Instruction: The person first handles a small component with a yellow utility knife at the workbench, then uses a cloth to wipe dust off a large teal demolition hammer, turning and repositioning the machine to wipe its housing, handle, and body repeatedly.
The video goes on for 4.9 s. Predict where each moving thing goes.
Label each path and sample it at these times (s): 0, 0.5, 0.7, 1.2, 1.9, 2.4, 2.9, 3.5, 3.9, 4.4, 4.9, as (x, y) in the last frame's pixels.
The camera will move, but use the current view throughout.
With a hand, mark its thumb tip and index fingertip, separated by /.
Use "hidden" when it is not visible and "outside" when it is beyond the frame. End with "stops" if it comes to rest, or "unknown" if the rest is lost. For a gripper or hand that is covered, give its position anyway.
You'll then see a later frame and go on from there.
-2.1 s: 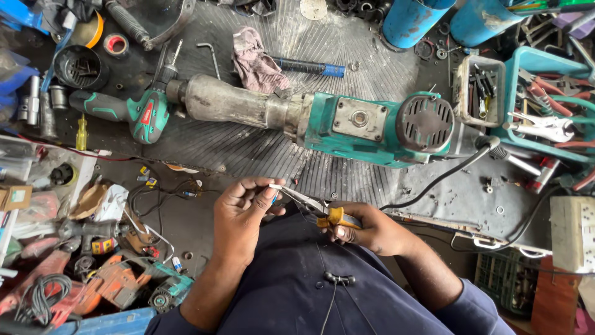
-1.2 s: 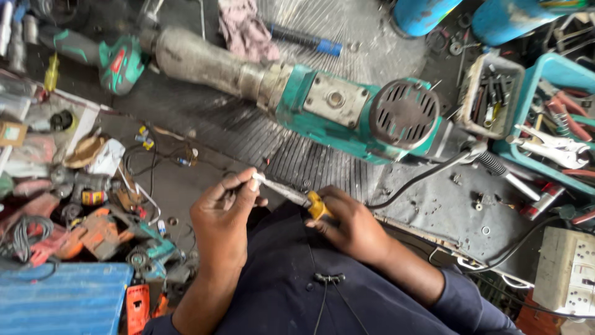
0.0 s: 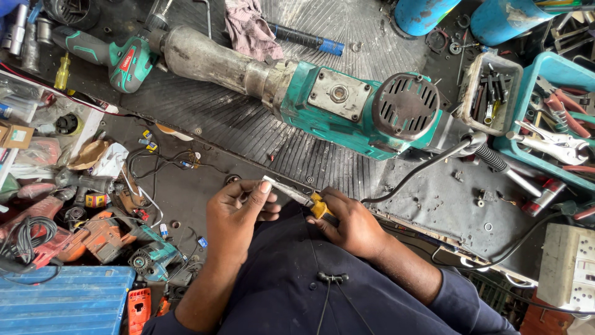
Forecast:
yellow-handled long-nose pliers: (313, 203) (308, 196) (308, 190) (304, 209) (313, 206) (313, 208) (307, 201) (304, 201) (305, 199) (303, 193) (305, 210)
small white and blue component: (267, 181) (261, 193) (260, 187) (250, 180) (261, 181) (260, 179) (256, 184) (260, 185) (263, 184) (261, 186) (249, 183)
left hand: (263, 186)/(267, 189) (261, 179)/(260, 189) (260, 177)/(259, 185) (249, 185)/(252, 175) (259, 183)/(264, 178) (259, 181)/(265, 176) (252, 183)/(259, 176) (256, 184)/(256, 182) (259, 181)/(259, 182) (254, 180)/(254, 183) (245, 182)/(250, 173)
right hand: (312, 224)/(319, 202) (315, 216)/(320, 198) (311, 214)/(316, 194) (313, 220)/(303, 231) (324, 213)/(314, 227) (326, 211)/(313, 227) (314, 219)/(311, 214) (307, 221)/(304, 205) (306, 219)/(306, 201) (309, 212)/(313, 194) (312, 220)/(299, 225)

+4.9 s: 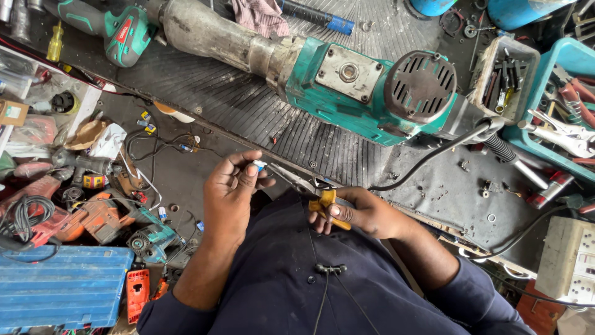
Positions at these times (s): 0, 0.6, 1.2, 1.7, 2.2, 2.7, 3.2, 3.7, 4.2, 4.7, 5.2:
yellow-handled long-nose pliers: (320, 198) (320, 196) (290, 184) (254, 152) (235, 150) (221, 154) (235, 156) (268, 143) (308, 142) (323, 162) (325, 172)
small white and blue component: (259, 167) (270, 165) (241, 147) (196, 111) (180, 106) (175, 112) (182, 111) (221, 108) (249, 109) (271, 140) (275, 158)
left hand: (255, 166)/(260, 156) (266, 164)/(272, 160) (238, 145)/(247, 142) (188, 108)/(202, 103) (167, 108)/(180, 99) (164, 113)/(175, 105) (176, 109)/(183, 106) (215, 103)/(219, 101) (240, 108)/(246, 98) (264, 145)/(265, 134) (264, 161)/(267, 150)
right hand: (329, 210)/(313, 214) (337, 199)/(319, 215) (302, 188)/(285, 204) (249, 173)/(259, 161) (226, 172)/(238, 157) (211, 177)/(225, 164) (226, 177)/(244, 160) (266, 165)/(279, 154) (302, 165)/(301, 151) (322, 185)/(329, 168) (325, 193)/(332, 176)

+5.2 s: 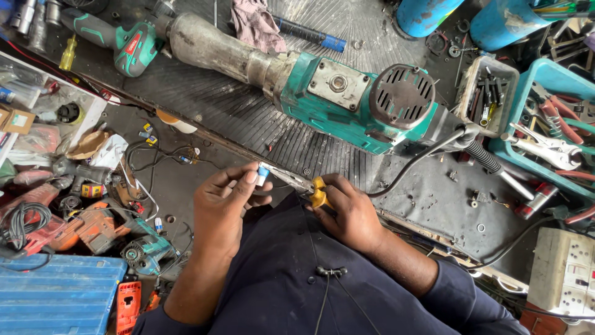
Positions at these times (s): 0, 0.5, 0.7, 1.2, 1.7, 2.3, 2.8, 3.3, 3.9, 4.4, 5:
yellow-handled long-nose pliers: (312, 190) (318, 197) (319, 197) (318, 193) (414, 232) (424, 179) stops
small white and blue component: (262, 174) (271, 181) (272, 183) (274, 178) (291, 193) (310, 201) (341, 221) hidden hidden (471, 95) (471, 95)
left hand: (251, 176)/(255, 167) (269, 194)/(273, 170) (271, 195)/(273, 172) (271, 193)/(274, 168) (283, 203)/(280, 190) (314, 210)/(314, 191) (358, 225)/(356, 213) (308, 202)/(309, 197) (293, 178)/(290, 165) (266, 96)/(266, 60) (271, 6)/outside
right hand: (313, 211)/(319, 193) (317, 217)/(324, 199) (319, 216)/(327, 196) (316, 214)/(323, 194) (401, 256)/(406, 221) (414, 195)/(443, 181) (372, 237)/(371, 227) (526, 100)/(534, 97) (532, 105)/(497, 87) (476, 135)/(449, 128) (480, 117)/(447, 136)

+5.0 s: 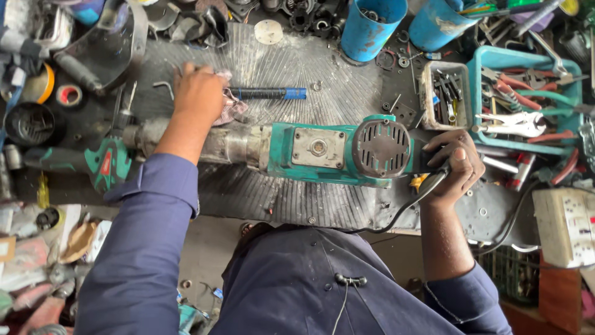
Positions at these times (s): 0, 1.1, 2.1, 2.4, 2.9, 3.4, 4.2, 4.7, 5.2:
large teal demolition hammer: (283, 150) (282, 151) (281, 150) (283, 149) (286, 152) (284, 150) (273, 155) (288, 179) (293, 202)
pink cloth: (223, 100) (262, 144) (134, 136) (140, 135) (167, 131) (177, 193) (225, 132) (216, 167) (215, 194)
left hand: (233, 88)/(233, 78) (262, 161)/(255, 143) (136, 143)/(135, 122) (149, 147)/(153, 131) (179, 139)/(172, 129) (170, 182)/(172, 170) (236, 143)/(231, 118) (195, 184)/(206, 164) (199, 190)/(213, 185)
right hand: (462, 150)/(434, 162) (462, 138)/(432, 149) (467, 143)/(437, 150) (466, 145)/(435, 150) (460, 148)/(438, 147) (468, 147)/(434, 142) (459, 133)/(424, 143) (477, 215)/(463, 202) (392, 222)/(393, 220)

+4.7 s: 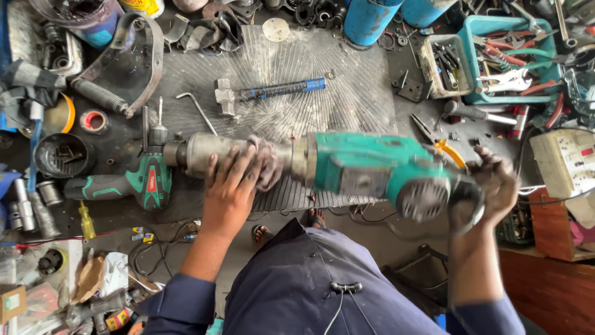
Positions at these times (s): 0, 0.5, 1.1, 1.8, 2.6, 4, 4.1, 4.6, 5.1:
large teal demolition hammer: (327, 163) (329, 181) (327, 146) (343, 148) (344, 147) (318, 144) (316, 144) (330, 141) (337, 145)
pink cloth: (264, 163) (262, 191) (265, 158) (331, 121) (334, 131) (267, 207) (244, 209) (136, 158) (136, 165)
blue long-handled brush: (34, 140) (34, 140) (34, 140) (34, 140) (34, 140) (34, 140) (34, 140) (34, 140) (38, 112)
left hand: (251, 181)/(260, 160) (251, 187)/(265, 179) (258, 165)/(260, 141) (345, 149)/(338, 118) (349, 146)/(363, 129) (263, 190)/(263, 197) (233, 191)/(237, 205) (122, 135)/(109, 144) (37, 125)/(12, 120)
right hand: (513, 157)/(500, 149) (428, 183)/(426, 182) (406, 131)/(408, 126) (407, 131)/(411, 127) (413, 131)/(412, 125) (412, 129)/(410, 124) (410, 130)/(409, 125) (409, 125)/(424, 113) (411, 124)/(424, 119)

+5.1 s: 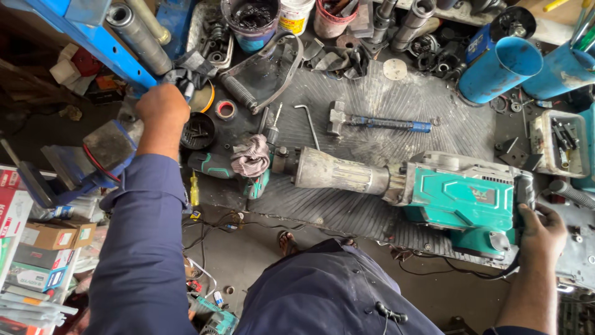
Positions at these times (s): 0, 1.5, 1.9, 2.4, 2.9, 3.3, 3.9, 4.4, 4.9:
large teal demolition hammer: (423, 189) (419, 189) (418, 189) (417, 188) (415, 189) (416, 186) (394, 174) stops
grey and black striped cloth: (189, 71) (179, 54) (174, 52) (181, 64) (153, 63) (107, 82) (108, 91) (187, 132) (266, 151)
blue long-handled brush: (186, 91) (140, 15) (148, 10) (156, 6) (126, 56) (66, 96) (24, 156) (101, 151) hidden
left hand: (190, 102)/(175, 94) (145, 29)/(132, 10) (135, 17)/(135, 2) (137, 35)/(134, 3) (105, 61)/(115, 36) (72, 109)/(31, 48) (62, 120)/(51, 89) (121, 132)/(127, 103) (246, 164)/(247, 123)
right hand: (518, 193)/(531, 191) (522, 192)/(533, 190) (523, 191)/(533, 189) (524, 192)/(533, 191) (527, 193)/(529, 194) (534, 187)/(525, 194) (377, 138)/(375, 126) (222, 157)/(231, 146) (282, 170)/(285, 157)

